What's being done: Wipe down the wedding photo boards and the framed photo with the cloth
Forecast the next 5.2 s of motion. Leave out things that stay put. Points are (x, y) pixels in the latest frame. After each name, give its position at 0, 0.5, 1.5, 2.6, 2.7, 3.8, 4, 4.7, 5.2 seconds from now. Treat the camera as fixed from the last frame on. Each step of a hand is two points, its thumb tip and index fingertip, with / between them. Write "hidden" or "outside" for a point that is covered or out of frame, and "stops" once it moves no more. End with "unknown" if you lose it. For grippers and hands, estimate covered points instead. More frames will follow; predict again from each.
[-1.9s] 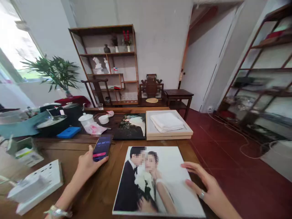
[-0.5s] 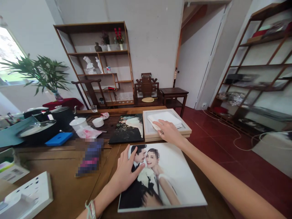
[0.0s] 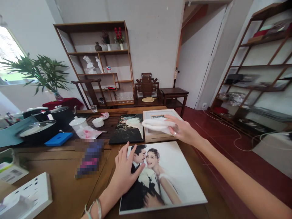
white folded cloth: (159, 125) (168, 168) (171, 177) (201, 136) (193, 149) (181, 152) (182, 152) (184, 177) (181, 175)
left hand: (141, 162)/(137, 146) (145, 176)/(156, 166) (160, 156)/(158, 142) (135, 153)/(135, 144) (137, 158)/(136, 146) (141, 162)/(138, 150) (141, 164)/(140, 150) stops
right hand: (171, 128)/(164, 117) (196, 194)/(184, 182) (179, 168)/(171, 153) (208, 152)/(204, 144) (202, 160)/(192, 160) (186, 167)/(182, 175) (186, 166)/(179, 170) (189, 199)/(181, 201) (184, 196)/(179, 202)

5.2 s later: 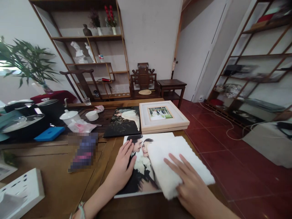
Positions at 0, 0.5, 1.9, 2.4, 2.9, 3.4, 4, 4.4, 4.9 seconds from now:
white folded cloth: (178, 165) (175, 157) (171, 157) (171, 152) (174, 188) (165, 149) (171, 182) (159, 147) (170, 192)
right hand: (179, 186)/(175, 191) (177, 177)/(170, 179) (171, 179)/(167, 181) (171, 174)/(164, 174) (175, 211)/(162, 198) (164, 168)/(156, 165) (172, 212)/(158, 201) (156, 165)/(151, 163) (165, 218)/(153, 199)

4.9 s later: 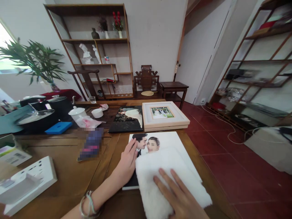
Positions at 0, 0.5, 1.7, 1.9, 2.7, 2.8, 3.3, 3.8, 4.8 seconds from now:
white folded cloth: (170, 181) (164, 147) (168, 181) (170, 157) (177, 163) (174, 147) (175, 172) (172, 141) (170, 141)
right hand: (164, 202)/(154, 186) (159, 164)/(157, 164) (169, 206)/(154, 192) (172, 179)/(164, 178) (183, 187)/(172, 186) (177, 166)/(168, 166) (180, 199)/(171, 198) (171, 156)/(163, 153) (168, 156)/(159, 152)

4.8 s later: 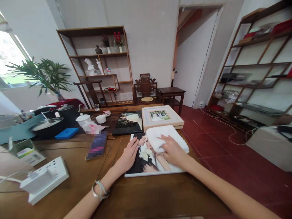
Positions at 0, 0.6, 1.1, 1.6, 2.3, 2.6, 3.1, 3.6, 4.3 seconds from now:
white folded cloth: (166, 139) (172, 160) (166, 142) (165, 146) (163, 150) (161, 142) (164, 164) (158, 146) (158, 140)
right hand: (165, 153)/(157, 150) (178, 183)/(166, 181) (165, 157)/(159, 155) (164, 161)/(157, 158) (162, 167)/(155, 163) (158, 155)/(152, 153) (160, 186)/(154, 182) (154, 162)/(151, 160) (155, 153)/(149, 150)

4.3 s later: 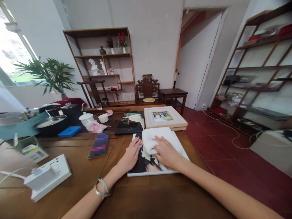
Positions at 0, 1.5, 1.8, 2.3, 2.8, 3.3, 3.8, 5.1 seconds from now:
white folded cloth: (161, 141) (180, 164) (173, 140) (176, 155) (144, 134) (175, 141) (174, 147) (173, 155)
left hand: (140, 147)/(143, 141) (144, 153)/(144, 141) (143, 153)/(143, 141) (143, 151)/(144, 142) (144, 152)/(146, 148) (141, 152)/(143, 142) (142, 151)/(144, 143) (139, 150)/(142, 141)
right hand: (158, 153)/(151, 150) (189, 186)/(175, 183) (176, 152)/(169, 153) (178, 174)/(168, 173) (142, 142)/(140, 145) (178, 154)/(172, 155) (172, 162)/(168, 165) (174, 174)/(165, 174)

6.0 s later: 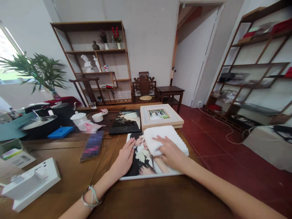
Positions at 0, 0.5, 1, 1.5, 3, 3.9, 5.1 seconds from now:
white folded cloth: (164, 141) (172, 181) (167, 137) (177, 173) (156, 140) (153, 150) (139, 136)
left hand: (133, 149)/(137, 140) (133, 149)/(137, 141) (133, 149)/(137, 141) (133, 149)/(137, 141) (133, 149)/(137, 141) (131, 144)/(134, 137) (141, 154)/(143, 152)
right hand: (164, 155)/(155, 155) (174, 201)/(155, 191) (168, 148)/(160, 149) (182, 199)/(173, 203) (152, 155)/(146, 155) (147, 165)/(144, 165) (141, 146)/(136, 150)

